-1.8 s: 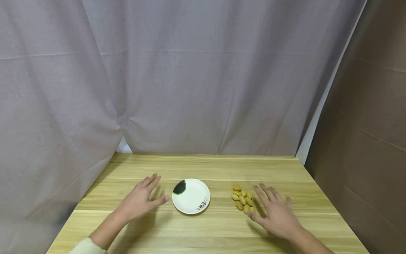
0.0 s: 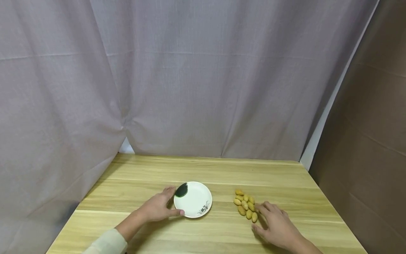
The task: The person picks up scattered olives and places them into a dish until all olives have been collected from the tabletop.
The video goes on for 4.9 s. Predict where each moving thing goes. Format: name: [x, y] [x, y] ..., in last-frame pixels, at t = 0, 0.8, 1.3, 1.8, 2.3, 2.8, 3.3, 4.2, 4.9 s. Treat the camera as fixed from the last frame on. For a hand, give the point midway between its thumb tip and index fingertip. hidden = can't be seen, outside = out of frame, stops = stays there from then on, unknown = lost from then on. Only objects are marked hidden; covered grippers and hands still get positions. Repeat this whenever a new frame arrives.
yellow olive: [254, 217] [254, 217] [254, 218] [253, 218] [252, 213] [248, 210] [242, 207] [225, 202] [215, 201]
right hand: [257, 217] [259, 218] [259, 219] [259, 220] [258, 214] [255, 211] [249, 208] [232, 204] [221, 202]

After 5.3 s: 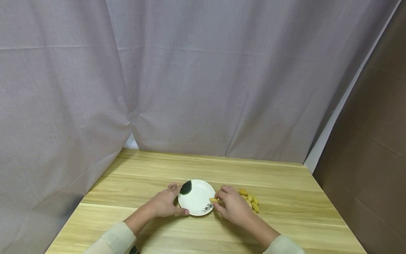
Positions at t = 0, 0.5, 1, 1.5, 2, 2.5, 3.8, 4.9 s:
yellow olive: [214, 200] [208, 201] [203, 200] [201, 202] stops
right hand: [220, 201] [215, 201] [211, 201] [209, 202] [209, 203] [212, 203] [239, 207] [246, 209]

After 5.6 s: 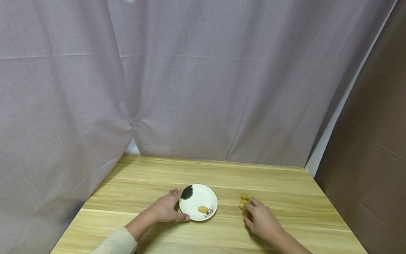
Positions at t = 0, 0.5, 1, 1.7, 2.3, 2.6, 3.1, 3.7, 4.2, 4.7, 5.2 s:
brownish yellow olive: [247, 214] [247, 215] [247, 215] [245, 214] [244, 211] [241, 209] [235, 207] [227, 204] [220, 203] [214, 203] [212, 202]
right hand: [251, 217] [252, 218] [251, 217] [251, 216] [249, 212] [246, 209] [239, 206] [231, 205] [224, 203] [219, 204] [217, 203]

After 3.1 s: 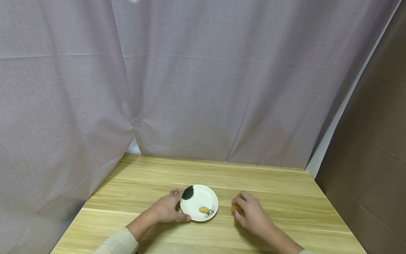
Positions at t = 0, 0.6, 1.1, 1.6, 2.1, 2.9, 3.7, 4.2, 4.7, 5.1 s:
brownish yellow olive: [236, 207] [228, 205] [221, 204] [215, 204] [213, 203] [211, 204] [211, 206] stops
right hand: [240, 207] [232, 205] [225, 203] [220, 205] [217, 204] [216, 204] [216, 207] [218, 206] [227, 206] [233, 206]

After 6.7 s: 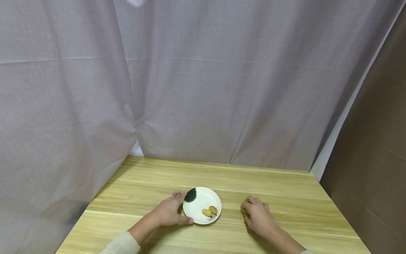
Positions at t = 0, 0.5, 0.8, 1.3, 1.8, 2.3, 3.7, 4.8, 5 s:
yellow olive: [245, 211] [244, 210] [243, 209] [241, 207] [233, 206] [225, 204] [213, 203] [205, 205] [205, 205]
right hand: [249, 213] [249, 213] [248, 212] [245, 208] [236, 204] [229, 203] [216, 200] [210, 203] [210, 204]

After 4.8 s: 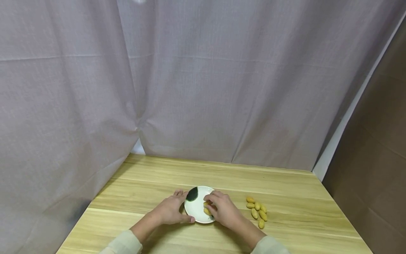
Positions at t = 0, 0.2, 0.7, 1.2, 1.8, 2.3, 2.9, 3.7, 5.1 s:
right hand: [211, 202] [211, 203] [212, 204] [213, 203] [212, 203] [218, 201] [227, 200] [239, 200] [251, 204]

